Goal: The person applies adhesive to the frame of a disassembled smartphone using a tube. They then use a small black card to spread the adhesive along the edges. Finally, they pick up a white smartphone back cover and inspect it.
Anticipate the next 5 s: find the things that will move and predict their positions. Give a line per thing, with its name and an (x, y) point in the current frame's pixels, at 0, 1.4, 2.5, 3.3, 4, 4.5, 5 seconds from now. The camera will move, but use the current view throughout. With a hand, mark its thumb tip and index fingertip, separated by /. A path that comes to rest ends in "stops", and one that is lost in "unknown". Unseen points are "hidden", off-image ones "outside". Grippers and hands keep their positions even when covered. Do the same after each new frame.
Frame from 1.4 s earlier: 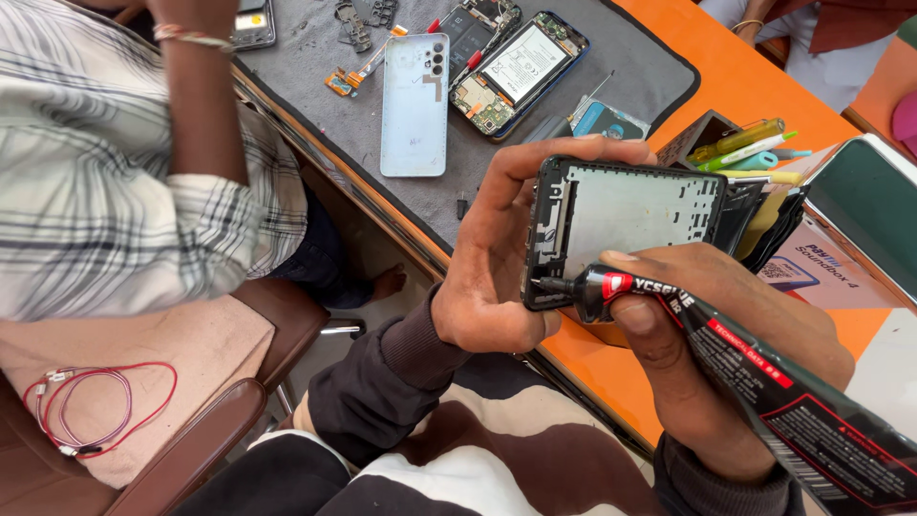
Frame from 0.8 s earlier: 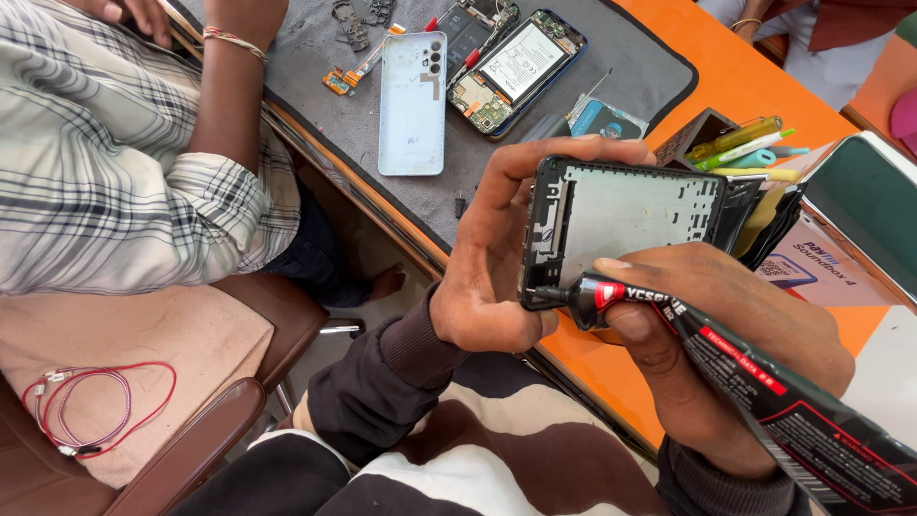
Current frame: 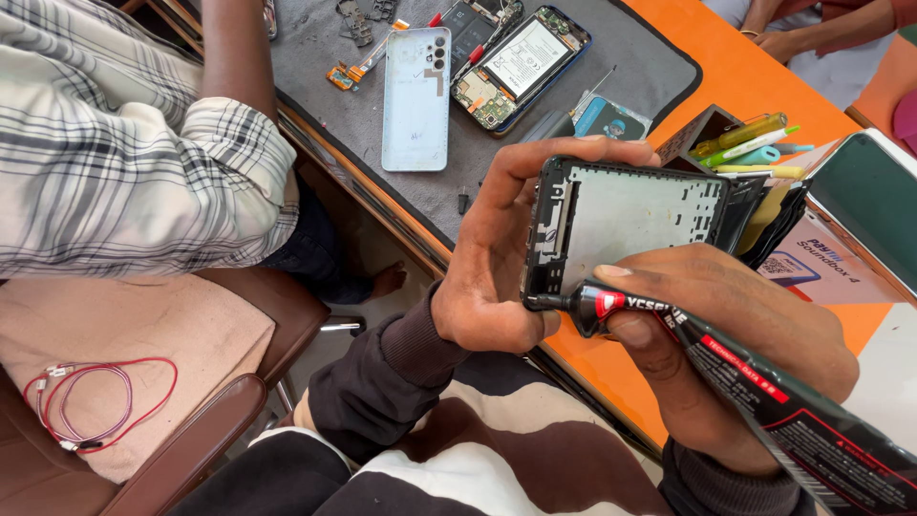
black phone frame with silver plate: (628, 232) (562, 251) (493, 293) (601, 384) (695, 339) (708, 339) (713, 368)
black and red glue tube: (752, 390) (873, 433) (710, 417) outside outside outside hidden
left hand: (538, 308)/(572, 176) (437, 230)/(526, 145) (450, 223)/(524, 237) (586, 279)/(650, 305) (722, 301)/(706, 300) (751, 367)/(707, 273) (553, 320)/(557, 320)
right hand: (614, 306)/(619, 263) (840, 429)/(791, 370) (773, 417)/(643, 392) outside outside outside (895, 507)/(871, 509)

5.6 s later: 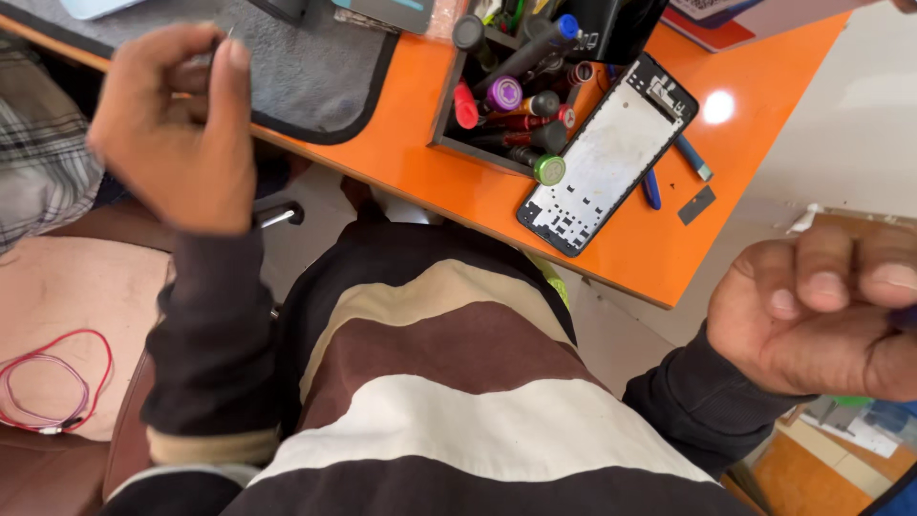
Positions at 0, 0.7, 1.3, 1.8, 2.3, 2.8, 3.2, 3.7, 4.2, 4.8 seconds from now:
black and red glue tube: hidden (797, 266) (818, 287) (816, 290) (813, 291) (812, 291) (824, 311) (745, 289) (137, 34) outside
small black glue cap: (218, 47) (627, 245) (639, 242) (637, 247) (633, 246) (641, 248) (629, 241) (544, 252) (239, 179) (211, 118)
left hand: (234, 54)/(211, 42) (636, 266)/(627, 229) (644, 267)/(637, 233) (647, 273)/(644, 242) (640, 272)/(637, 241) (660, 276)/(651, 233) (643, 273)/(639, 229) (581, 278)/(568, 238) (210, 130)/(224, 121) (256, 30)/(215, 27)
right hand: outside/(905, 298) (792, 261)/(715, 235) (769, 269)/(720, 230) (758, 273)/(713, 235) (753, 274)/(712, 240) (751, 268)/(708, 235) (733, 272)/(709, 243) (618, 256)/(615, 231) (435, 214)/(466, 94) (773, 135)/(762, 140)

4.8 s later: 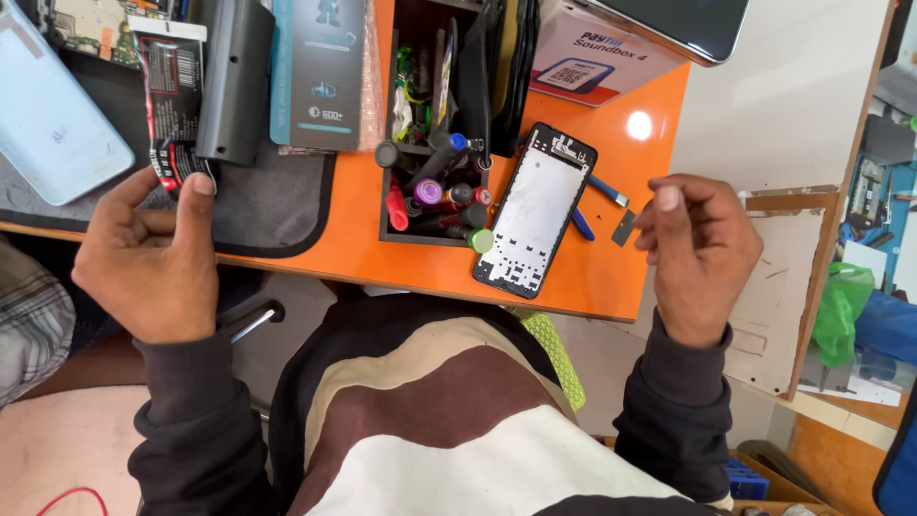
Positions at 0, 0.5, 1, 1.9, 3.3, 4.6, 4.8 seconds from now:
black phone frame with silver plate: (534, 211) (534, 211) (540, 213) (613, 233) (488, 356) (458, 362) (454, 365)
black and red glue tube: (173, 107) (122, 118) stops
small black glue cap: (173, 279) (155, 241) stops
small black card: (625, 226) (625, 226) (656, 248) hidden (564, 504) outside outside
left hand: (200, 181)/(160, 183) (146, 314)/(154, 335) (556, 293)/(526, 198) (599, 290)/(529, 168) (368, 233)/(527, 260) (353, 238)/(477, 274) (346, 240)/(479, 272)
right hand: (669, 189)/(663, 189) (635, 203)/(648, 179) (632, 238)/(656, 212) (661, 212)/(579, 217) (595, 354)/(614, 332) (440, 384)/(446, 328) (429, 380)/(441, 324)

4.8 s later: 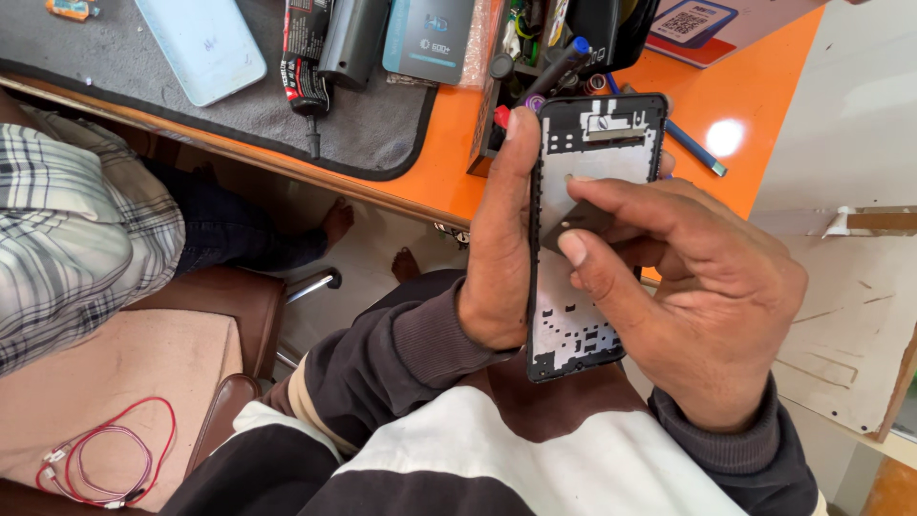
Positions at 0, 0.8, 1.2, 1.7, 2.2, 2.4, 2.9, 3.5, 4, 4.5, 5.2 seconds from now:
black phone frame with silver plate: (593, 236) (597, 241) (607, 246) (595, 233) (588, 234) (592, 232) (586, 218) (519, 208) (439, 212) (431, 204) (473, 208)
small black card: (577, 229) (639, 153) (647, 135) (627, 145) (593, 151) (611, 159) (712, 174) (724, 215) hidden hidden (665, 156)
left hand: (507, 116)/(623, 160) (521, 125)/(640, 154) (529, 145)/(633, 191) (510, 162)/(636, 165) (512, 161)/(629, 163) (507, 156)/(639, 161) (484, 127)/(625, 129) (389, 89)/(573, 69) (295, 131)/(453, 71) (287, 122)/(447, 65) (323, 114)/(495, 83)
right hand: (570, 243)/(594, 186) (634, 163)/(678, 117) (651, 140)/(704, 130) (633, 144)/(682, 139) (600, 154)/(648, 148) (622, 165)/(670, 151) (732, 182)/(768, 174) (720, 216)/(738, 228) (594, 170)/(612, 165) (609, 191)/(620, 194) (644, 170)/(703, 134)

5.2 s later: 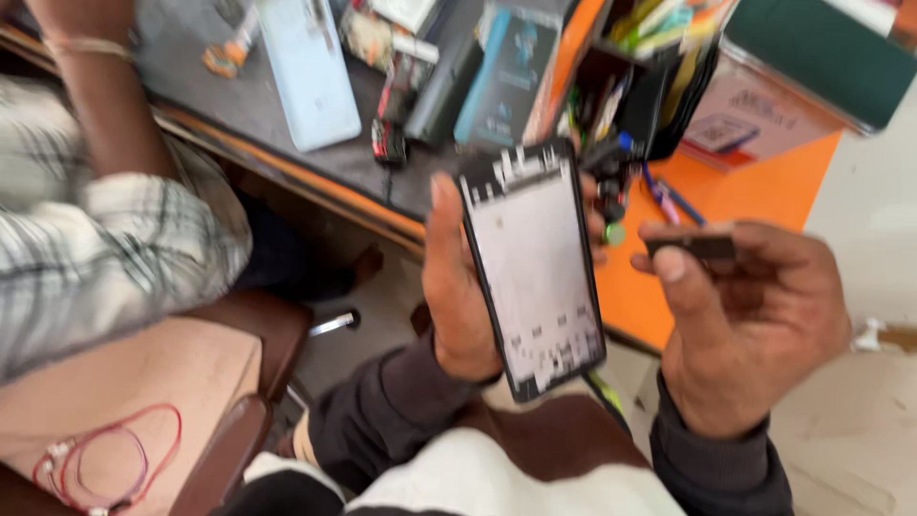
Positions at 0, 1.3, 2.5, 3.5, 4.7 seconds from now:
black phone frame with silver plate: (533, 269) (541, 263) (229, 404) (255, 245) (270, 257)
small black card: (691, 248) (603, 344) hidden hidden hidden
replacement phone screen with teal film and silver back: (509, 79) (509, 79) (509, 79) (509, 79) (513, 50)
left hand: (428, 185)/(560, 177) (393, 189)/(540, 180) (355, 184)/(393, 147) (234, 195)/(337, 148) (313, 190)/(408, 171)
right hand: (674, 257)/(721, 236) (603, 355)/(647, 327) (638, 270)/(650, 244) (580, 51)/(593, 26) (470, 63)/(541, 0)

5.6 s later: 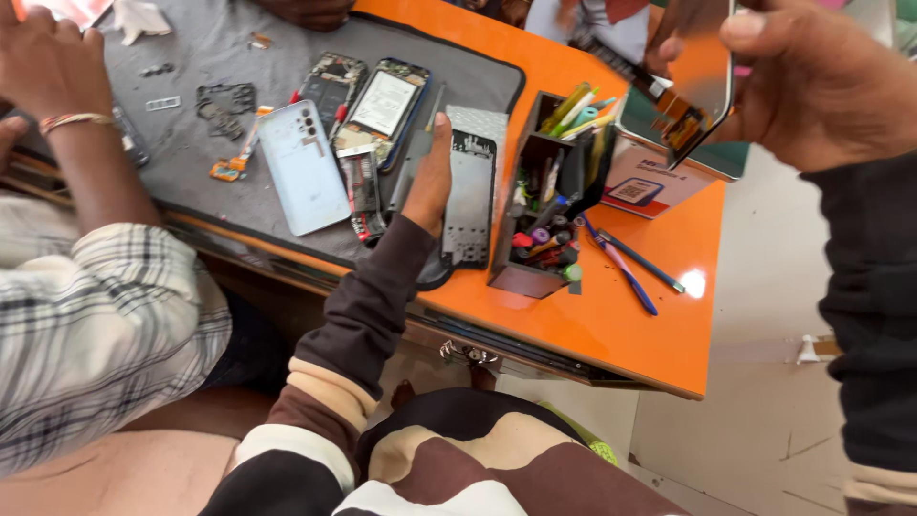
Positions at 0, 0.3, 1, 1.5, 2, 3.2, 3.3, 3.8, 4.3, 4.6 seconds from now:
replacement phone screen with teal film and silver back: (698, 72) (726, 118) (771, 242) (857, 284) (861, 304) (691, 362) (617, 368) (546, 421) (548, 434) (549, 441)
left hand: (439, 118)/(476, 140) (471, 135)/(451, 143) (687, 159)/(692, 115) (832, 204)/(807, 228) (811, 209)/(803, 216) (594, 251)/(623, 244) (586, 249)/(616, 248) (587, 322)/(589, 328) (559, 323)/(589, 325) (562, 321)/(592, 323)
right hand: (729, 32)/(680, 18) (794, 127)/(689, 104) (824, 324)/(676, 200) (800, 371)/(651, 301) (819, 330)/(681, 312) (734, 288)/(694, 253) (732, 314)/(710, 262) (626, 323)/(629, 305) (593, 306)/(624, 249) (607, 304)/(633, 247)

